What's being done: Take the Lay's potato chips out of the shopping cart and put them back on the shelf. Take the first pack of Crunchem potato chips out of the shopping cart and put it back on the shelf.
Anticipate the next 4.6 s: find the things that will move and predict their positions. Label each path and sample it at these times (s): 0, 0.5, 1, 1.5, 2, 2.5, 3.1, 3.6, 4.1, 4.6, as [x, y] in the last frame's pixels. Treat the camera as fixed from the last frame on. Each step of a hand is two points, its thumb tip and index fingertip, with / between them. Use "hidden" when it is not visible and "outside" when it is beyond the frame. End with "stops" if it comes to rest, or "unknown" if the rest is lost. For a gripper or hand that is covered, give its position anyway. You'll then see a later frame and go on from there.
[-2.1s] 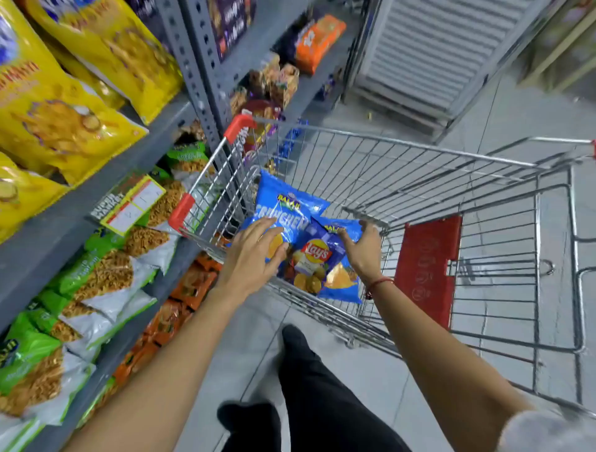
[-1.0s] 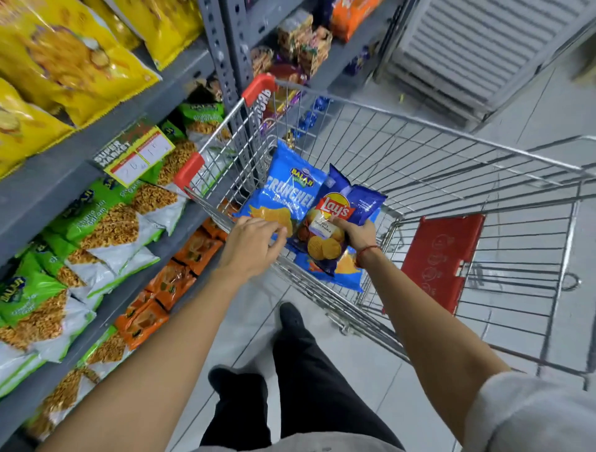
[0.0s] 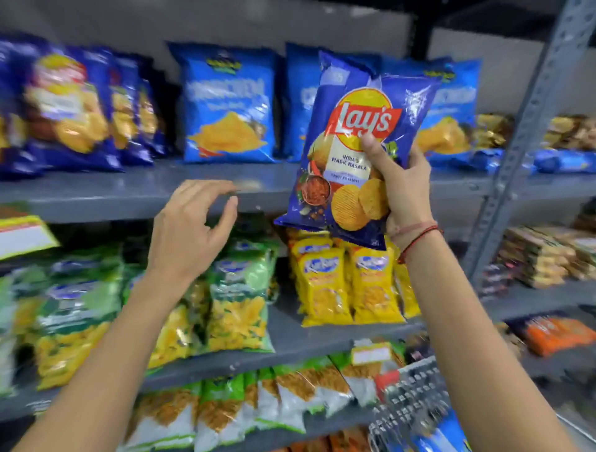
dark blue Lay's chips bag: [354, 152] [137, 105] [112, 130] [105, 129] [91, 140] stops
blue Balaji Crunchem chips bag: [438, 438] [438, 438] [438, 438] [438, 438] [438, 438] [438, 438] outside [485, 444] [561, 312] [509, 86]
left hand: [231, 199]/[232, 192] [12, 186]/[3, 179] [11, 189]/[22, 195] [12, 180]/[19, 183] [303, 234]/[304, 229] [447, 399]/[443, 389] outside/[412, 429] [472, 447]/[455, 436] [529, 328]/[514, 309] [487, 117]/[456, 113]
right hand: [360, 141]/[368, 133] [99, 77]/[117, 68] [61, 98]/[114, 103] [95, 91]/[137, 98] [359, 220]/[367, 214] outside outside outside outside [554, 80]/[557, 79]

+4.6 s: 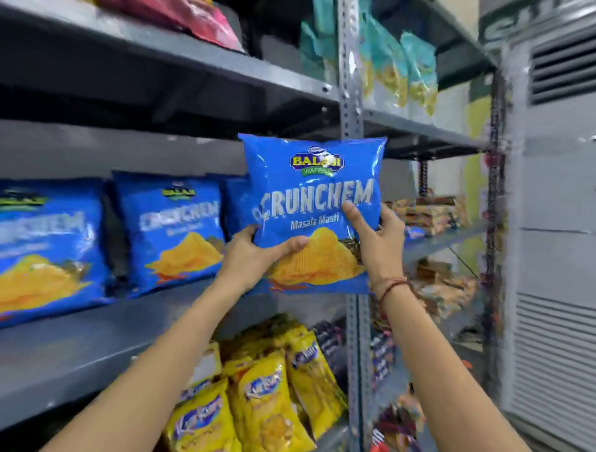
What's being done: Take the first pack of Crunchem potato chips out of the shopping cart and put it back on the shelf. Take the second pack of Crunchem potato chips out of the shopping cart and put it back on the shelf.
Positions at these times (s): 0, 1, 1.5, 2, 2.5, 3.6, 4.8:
blue Balaji Crunchem chips bag: [314, 212] [193, 238] [205, 238] stops
blue Balaji Crunchem chips bag: outside outside outside outside outside outside [134, 219]
left hand: [305, 241]/[286, 232] [177, 255]/[127, 239] [305, 322]/[303, 310] outside outside outside [98, 267]/[69, 220]
right hand: [344, 204]/[346, 202] [218, 227]/[239, 223] [327, 302]/[326, 301] outside outside outside [140, 259]/[175, 219]

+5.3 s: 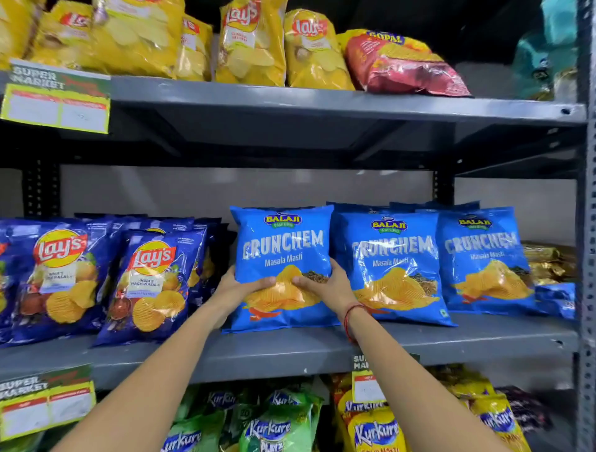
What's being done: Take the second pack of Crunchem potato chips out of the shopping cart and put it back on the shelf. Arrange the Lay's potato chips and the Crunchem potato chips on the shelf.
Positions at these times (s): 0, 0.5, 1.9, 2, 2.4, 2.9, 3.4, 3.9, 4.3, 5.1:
dark blue Lay's chips bag: [151, 283] [151, 283] [151, 271] [152, 272] [154, 267] [148, 273] [157, 272] [161, 275] [154, 277] [145, 281]
left hand: [276, 280]/[261, 262] [255, 283]/[224, 255] [104, 348]/[88, 357] [104, 348]/[89, 354] [102, 349]/[88, 354] [102, 349]/[88, 354] [101, 349]/[88, 351] [101, 349]/[88, 351] [120, 323]/[107, 316] [260, 252]/[242, 249]
right hand: [291, 278]/[315, 258] [295, 261]/[333, 237] [136, 319]/[181, 285] [135, 319]/[181, 285] [148, 318]/[183, 281] [131, 311]/[173, 281] [133, 304]/[177, 281] [136, 309]/[178, 280] [170, 272]/[201, 256] [304, 253]/[309, 252]

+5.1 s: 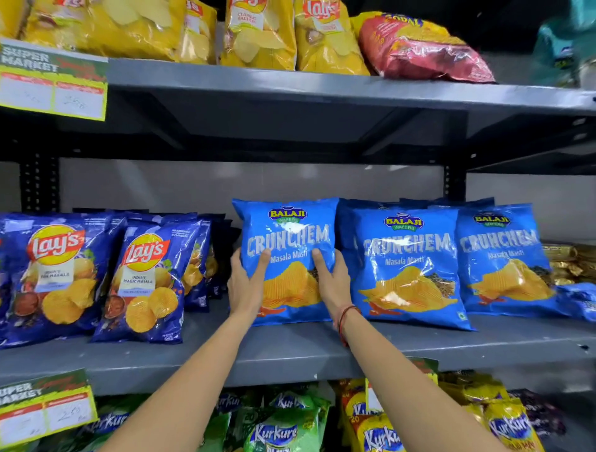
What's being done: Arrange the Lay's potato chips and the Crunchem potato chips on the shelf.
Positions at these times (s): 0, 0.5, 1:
left hand: [267, 249]/[248, 246] [312, 247]/[294, 223] [384, 246]/[354, 243]
right hand: [313, 250]/[318, 250] [366, 238]/[381, 228] [440, 244]/[449, 249]

